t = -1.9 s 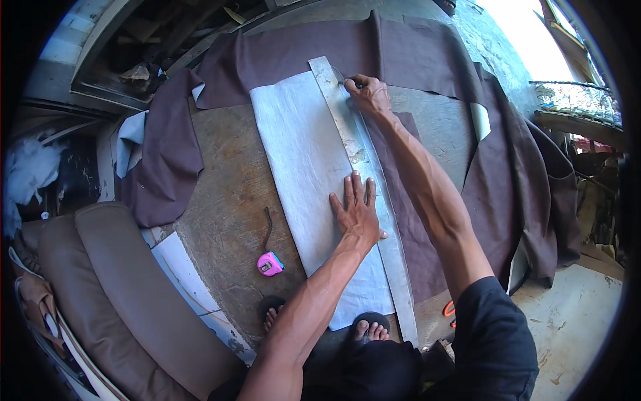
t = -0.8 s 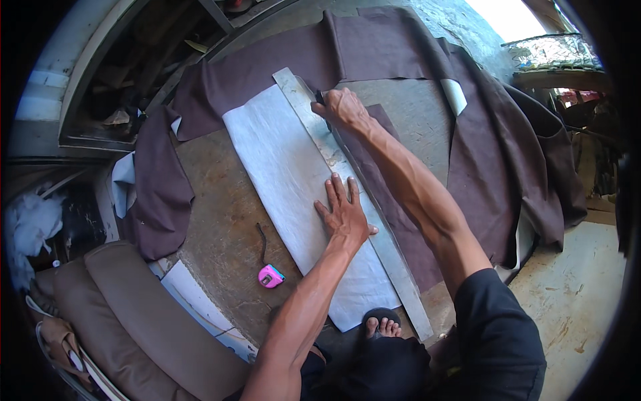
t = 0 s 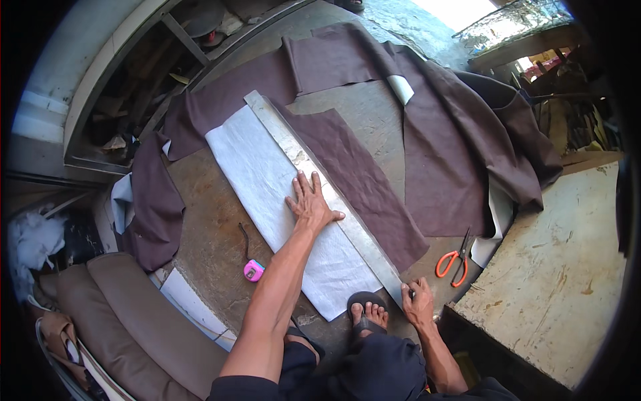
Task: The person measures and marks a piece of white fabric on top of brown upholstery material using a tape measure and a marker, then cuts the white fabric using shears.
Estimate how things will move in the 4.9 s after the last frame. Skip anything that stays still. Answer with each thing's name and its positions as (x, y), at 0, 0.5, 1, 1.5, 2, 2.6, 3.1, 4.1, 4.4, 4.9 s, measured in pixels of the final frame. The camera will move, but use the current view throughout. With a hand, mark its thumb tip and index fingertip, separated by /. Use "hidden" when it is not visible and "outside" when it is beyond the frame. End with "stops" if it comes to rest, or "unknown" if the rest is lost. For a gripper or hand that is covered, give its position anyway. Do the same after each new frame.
white fabric panel: (285, 209) (299, 202) (281, 191) (284, 197) stops
long metal ruler: (322, 190) (376, 168) (442, 153) (447, 162) (457, 174) (448, 181) stops
black marker pen: (410, 292) (424, 271) (444, 257) (446, 263) (473, 244) (509, 233) (478, 262) stops
orange-handled shears: (458, 260) (458, 260) (458, 260) (458, 260) (458, 260) (498, 244) (385, 308) (374, 292) (371, 289) (368, 280)
left hand: (343, 216)/(312, 173) (322, 238)/(304, 219) (307, 235)/(295, 214) (357, 270)/(361, 250) (361, 277)/(365, 260) (361, 273)/(364, 262) (360, 277)/(357, 265) (360, 274)/(360, 269) (358, 272)/(358, 269) (354, 272)/(354, 267)
right hand: (402, 289)/(407, 289) (415, 275)/(418, 269) (440, 259)/(447, 253) (435, 265)/(448, 256) (473, 252)/(478, 245) (501, 236)/(511, 226) (381, 311)/(391, 307) (365, 293)/(381, 296) (363, 289)/(379, 292) (360, 279)/(373, 282)

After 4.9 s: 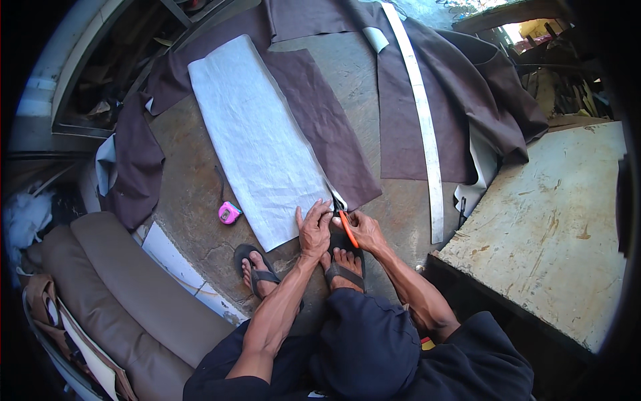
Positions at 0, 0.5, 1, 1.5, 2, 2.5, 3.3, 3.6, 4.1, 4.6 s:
orange-handled shears: (344, 218) (341, 209) (340, 205) (331, 189) (327, 181) (325, 176) (315, 161) (311, 159) (304, 145) (292, 132)
left hand: (330, 213)/(329, 208) (326, 214)/(327, 210) (327, 217)/(326, 212) (331, 220)/(331, 216) (333, 222)/(333, 217) (335, 223)/(336, 218) (332, 225)/(331, 221) stops
right hand: (336, 220)/(351, 226) (332, 213)/(347, 219) (331, 209)/(345, 215) (324, 194)/(338, 203) (319, 183)/(335, 194) (315, 179)/(334, 188) (305, 165)/(326, 176) (300, 157)/(320, 170) (292, 147)/(315, 160) (282, 132)/(302, 149)

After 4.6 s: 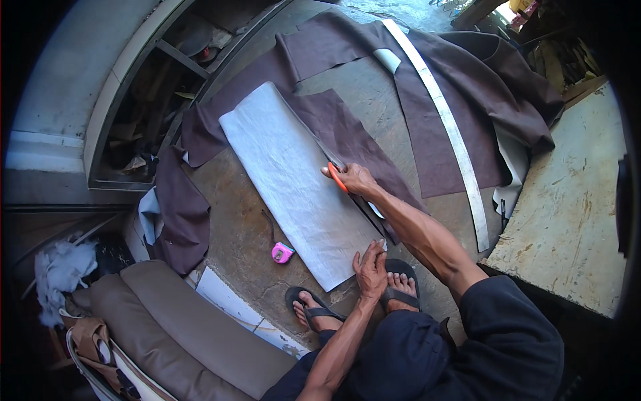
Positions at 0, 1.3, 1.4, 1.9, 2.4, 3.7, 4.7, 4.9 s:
orange-handled shears: (333, 168) (322, 146) (319, 146) (307, 135) (302, 127) (291, 115) (280, 105) (281, 105)
left hand: (384, 254)/(382, 251) (389, 254)/(388, 247) (387, 254)/(387, 248) (390, 255)/(389, 249) (392, 254)/(391, 246) (398, 259)/(400, 255) stops
right hand: (324, 171)/(344, 183) (313, 149)/(336, 161) (310, 148)/(333, 161) (299, 138)/(322, 153) (296, 128)/(320, 144) (287, 117)/(309, 127) (278, 106)/(300, 116) (278, 105)/(300, 116)

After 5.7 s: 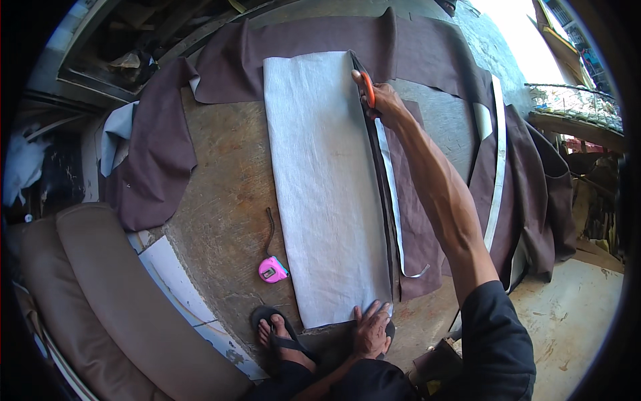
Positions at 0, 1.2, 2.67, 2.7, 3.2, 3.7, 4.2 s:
white fabric panel: (327, 188) (331, 195) (333, 194) (336, 190) (342, 171) (321, 218) (355, 168)
orange-handled shears: (365, 80) (480, 194) (469, 210) stops
left hand: (386, 324)/(389, 318) (378, 312)/(379, 306) (260, 216)/(274, 196) (257, 195)/(270, 176) (302, 151)/(302, 126) (286, 209)/(286, 181) (330, 125)/(343, 106)
right hand: (355, 72)/(364, 96) (469, 201)/(486, 194) (384, 263)/(393, 236) (385, 276)/(394, 250) (384, 260)/(389, 236) (424, 238)/(430, 233) (414, 244)/(422, 245)

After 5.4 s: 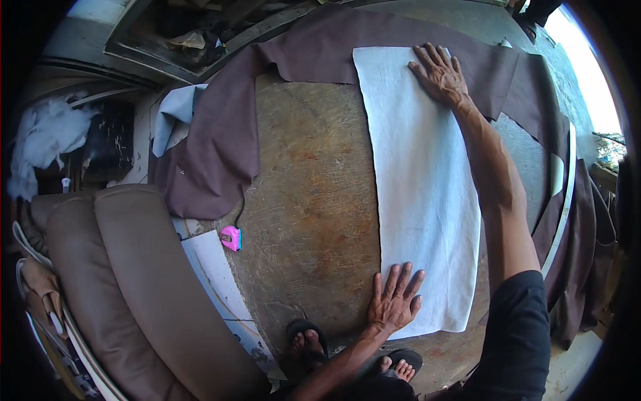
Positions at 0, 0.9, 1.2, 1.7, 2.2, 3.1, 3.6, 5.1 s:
white fabric panel: (423, 188) (429, 214) stops
black marker pen: hidden hidden hidden (484, 317) (444, 329) (433, 338) (434, 343) (470, 321)
pink tape measure: (231, 238) (242, 235) (267, 244) hidden hidden (402, 354) (407, 364) (351, 327)
left hand: (419, 297)/(422, 271) (234, 231)/(232, 218) (268, 240)/(262, 220) (382, 327)/(386, 304) (396, 324)/(395, 304) (412, 330)/(403, 320) (409, 341)/(409, 322) (360, 313)/(351, 309)
right hand: (411, 65)/(418, 45) (510, 340)/(514, 340) (504, 341)/(507, 340) (474, 298)/(482, 285) (446, 324)/(444, 317) (407, 342)/(415, 331) (413, 340)/(413, 326) (463, 302)/(462, 306)

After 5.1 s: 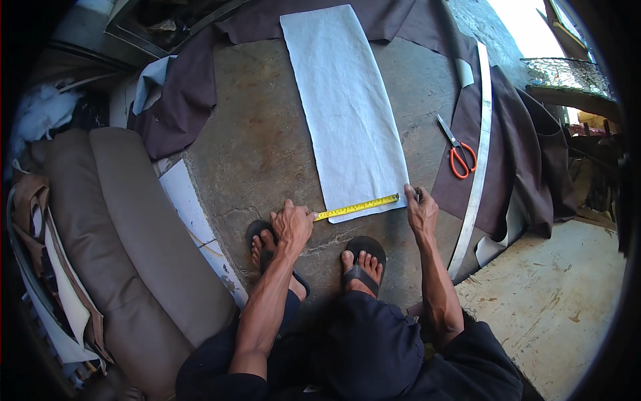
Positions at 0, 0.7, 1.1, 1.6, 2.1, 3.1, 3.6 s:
black marker pen: (417, 195) (417, 209) (416, 209) (418, 207) (426, 210) (407, 210) (421, 210)
right hand: (407, 187)/(410, 196) (409, 202)/(411, 197) (409, 203)/(410, 198) (410, 202)/(411, 196) (416, 204)/(416, 200) (398, 198)/(402, 183) (411, 201)/(413, 196)

